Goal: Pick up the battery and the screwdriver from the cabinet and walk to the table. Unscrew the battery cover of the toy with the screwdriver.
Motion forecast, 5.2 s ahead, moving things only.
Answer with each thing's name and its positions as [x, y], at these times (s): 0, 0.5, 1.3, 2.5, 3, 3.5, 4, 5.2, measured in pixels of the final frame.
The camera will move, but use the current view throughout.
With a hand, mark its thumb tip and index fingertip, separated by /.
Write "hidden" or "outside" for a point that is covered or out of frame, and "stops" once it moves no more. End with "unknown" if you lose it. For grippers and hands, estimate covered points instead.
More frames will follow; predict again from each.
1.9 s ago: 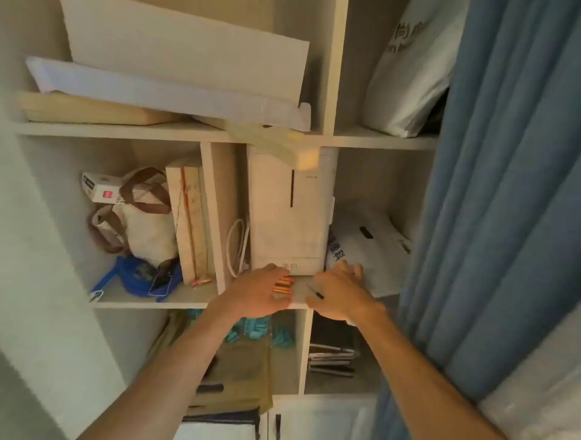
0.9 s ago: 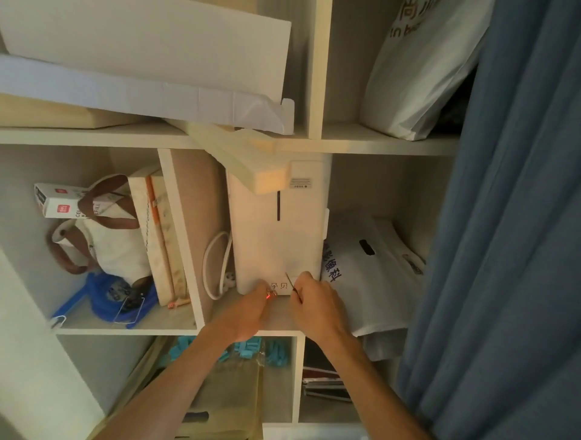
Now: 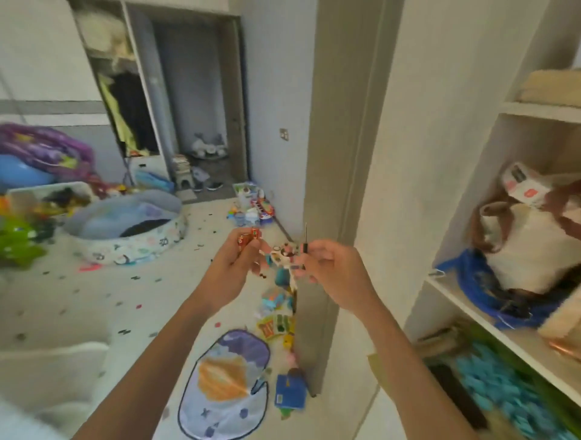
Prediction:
small black-handled screwdriver: [305, 246] [121, 210] [86, 154] outside outside outside outside outside
orange AA battery: [255, 234] [80, 207] [62, 161] outside outside outside hidden outside
orange AA battery: [248, 237] [74, 212] [59, 164] outside outside outside hidden outside
orange AA battery: [242, 240] [69, 217] [56, 166] outside outside outside outside outside
left hand: [253, 240]/[259, 239] [79, 213]/[85, 213] [63, 164]/[68, 163] outside outside outside outside outside
right hand: [300, 257]/[299, 254] [123, 217]/[121, 218] [89, 161]/[86, 159] outside outside outside outside outside

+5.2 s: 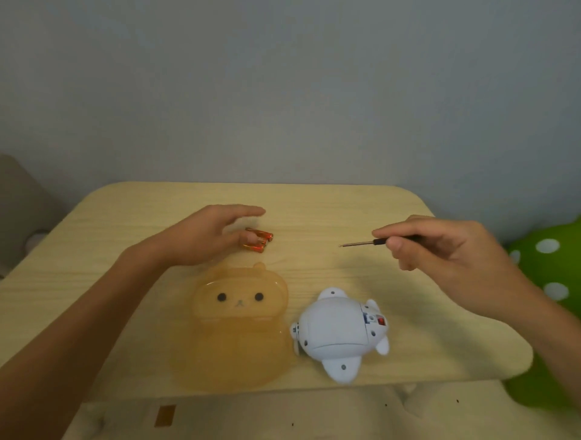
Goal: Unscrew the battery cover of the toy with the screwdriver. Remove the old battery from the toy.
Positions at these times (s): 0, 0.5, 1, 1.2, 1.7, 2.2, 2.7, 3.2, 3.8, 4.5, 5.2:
small black-handled screwdriver: [379, 241] [418, 307] [411, 310] [412, 310] [414, 314] [414, 318] [412, 323] [418, 305] [432, 335] stops
white plastic toy: [339, 331] [335, 331] [340, 328] [345, 322] [342, 311] [341, 310] [342, 310] [343, 311] [346, 310] [359, 318] [360, 316]
white battery cover: [334, 324] [333, 325] [338, 325] [345, 320] [342, 310] [341, 308] [341, 308] [342, 309] [344, 307] [357, 314] [328, 255]
left hand: [258, 235]/[266, 209] [354, 372]/[355, 303] [360, 370]/[360, 301] [361, 359]/[367, 300] [355, 345]/[362, 288] [356, 346]/[363, 287] [358, 348]/[365, 286] [357, 348]/[364, 288] [363, 346]/[368, 289] [387, 349]/[394, 314] [342, 274]/[345, 240]
right hand: [394, 244]/[375, 240] [427, 295]/[426, 292] [431, 303]/[413, 300] [425, 290]/[404, 281] [424, 306]/[426, 302] [420, 312]/[429, 309] [414, 316]/[465, 333] [419, 302]/[415, 305] [380, 353]/[373, 279] [386, 337]/[381, 305] [394, 343]/[386, 315]

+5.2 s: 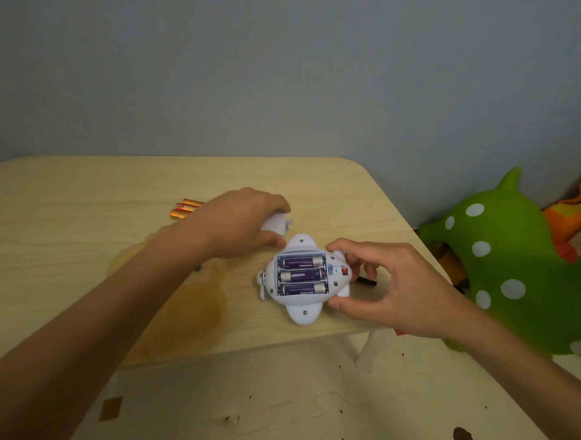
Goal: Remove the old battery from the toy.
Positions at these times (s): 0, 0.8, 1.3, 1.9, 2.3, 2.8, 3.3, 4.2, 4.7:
white plastic toy: [302, 278] [303, 285] [304, 288] [300, 286] [297, 291] [296, 289] [299, 287] stops
white battery cover: [275, 224] hidden hidden [262, 237] stops
dark purple AA battery: [301, 262] [301, 262] [299, 268] [197, 295] hidden hidden hidden hidden hidden
left hand: [286, 240]/[290, 207] [319, 317]/[326, 270] [314, 277]/[310, 271] [212, 297]/[225, 286] [232, 303]/[239, 286] [314, 310]/[319, 288] [306, 295]/[312, 283] [321, 311]/[319, 289] [309, 291]/[311, 286]
right hand: [332, 298]/[325, 272] [333, 305]/[321, 275] [334, 306]/[327, 281] [333, 306]/[321, 272] [330, 311]/[316, 276] [325, 308]/[315, 277] [330, 304]/[323, 280] [336, 304]/[325, 285] [331, 305]/[319, 282]

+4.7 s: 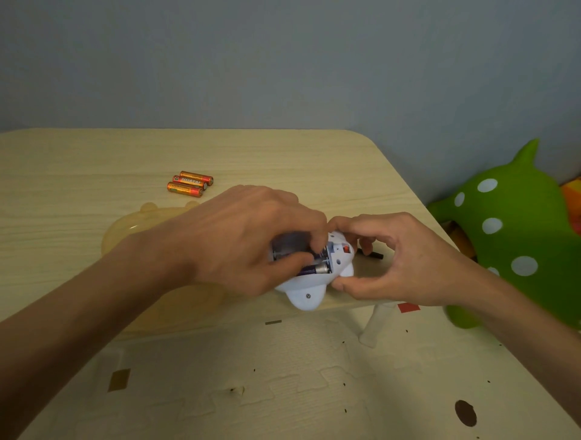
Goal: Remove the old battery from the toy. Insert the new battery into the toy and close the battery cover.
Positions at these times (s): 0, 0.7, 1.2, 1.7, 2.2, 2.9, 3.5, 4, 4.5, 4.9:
white plastic toy: [304, 260] [296, 261] [294, 262] [300, 263] [293, 259] [289, 257] stops
orange AA battery: [197, 177] [197, 177] [197, 177] [197, 177] [197, 177] [197, 177] [200, 176] [273, 179] [291, 237] [292, 239]
dark purple AA battery: [298, 255] [189, 280] [187, 282] stops
dark purple AA battery: [309, 269] [309, 269] [309, 269] [294, 268] [212, 253] [178, 309] stops
left hand: [312, 262]/[315, 257] [209, 298]/[219, 294] [303, 306]/[312, 267] [319, 284]/[309, 268] [211, 279]/[232, 259] [193, 168]/[202, 165] [191, 166]/[200, 165] [265, 195]/[279, 179] [295, 240]/[309, 229] [288, 246]/[292, 244]
right hand: [336, 278]/[323, 254] [332, 283]/[315, 253] [328, 279]/[314, 253] [331, 279]/[317, 257] [326, 281]/[313, 252] [324, 283]/[307, 248] [322, 280]/[307, 243] [320, 276]/[304, 243] [320, 277]/[306, 250] [319, 275]/[308, 252]

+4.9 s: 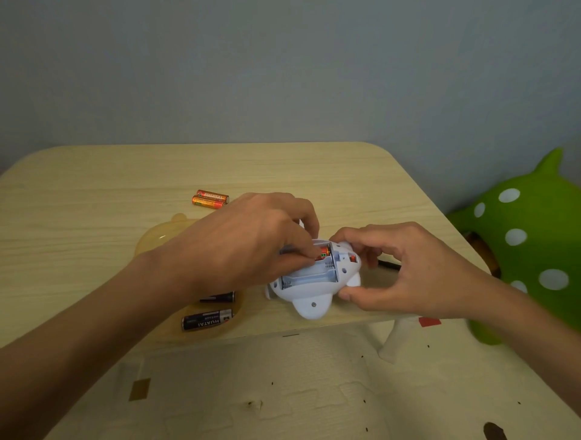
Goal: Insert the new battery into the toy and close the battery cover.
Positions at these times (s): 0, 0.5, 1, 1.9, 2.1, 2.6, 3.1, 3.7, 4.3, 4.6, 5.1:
orange AA battery: [212, 196] [215, 196] [221, 191] [305, 262] [318, 264] [311, 265] [312, 265] [318, 263] stops
orange AA battery: [208, 202] [208, 202] [208, 202] [208, 202] [208, 202] [208, 202] [208, 202] [208, 202] [245, 175] [327, 258] [301, 275]
left hand: [313, 258]/[316, 257] [210, 190]/[219, 187] [215, 192]/[224, 183] [307, 268]/[315, 257] [314, 265]/[320, 263] [299, 256]/[304, 228] [309, 262]/[300, 239] [208, 186]/[219, 179] [239, 186]/[249, 168] [318, 274]/[338, 246] [326, 271]/[316, 287]

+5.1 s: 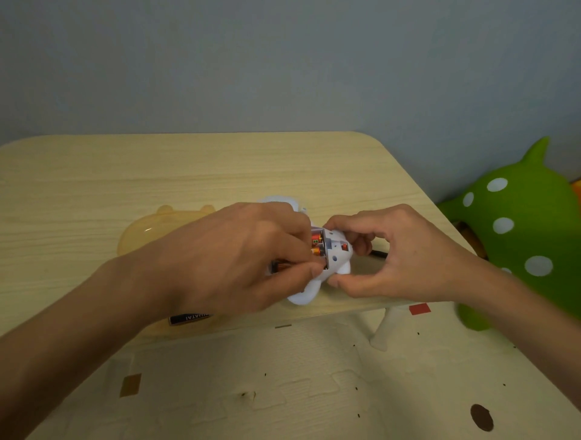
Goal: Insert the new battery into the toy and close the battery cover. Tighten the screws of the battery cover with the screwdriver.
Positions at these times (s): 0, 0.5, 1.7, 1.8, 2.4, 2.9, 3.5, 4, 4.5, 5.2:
small black-handled screwdriver: [377, 253] [377, 253] [377, 253] [377, 253] [377, 253] [377, 253] [384, 222] [369, 234] [357, 240] [370, 228]
white plastic toy: [304, 257] [312, 256] [312, 253] [312, 253] [314, 257] [315, 255] [294, 236] stops
white battery cover: [281, 202] [279, 210] [308, 238] [309, 239] [311, 248] [314, 247] [297, 232] [299, 234] stops
orange AA battery: [290, 266] [312, 263] hidden hidden hidden hidden hidden hidden hidden hidden
left hand: [316, 261]/[306, 277] [279, 205]/[289, 180] [305, 266]/[315, 208] [309, 266]/[320, 214] [313, 272]/[323, 220] [321, 276]/[329, 214] [300, 262]/[311, 204] [302, 262]/[309, 204] [303, 260]/[313, 205] [301, 260]/[313, 207]
right hand: [333, 277]/[328, 260] [345, 279]/[334, 254] [337, 277]/[327, 233] [344, 245]/[328, 224] [347, 238]/[333, 227] [383, 264]/[377, 237] [404, 223]/[401, 219] [392, 232]/[386, 226] [356, 242]/[417, 264] [384, 208]/[408, 235]

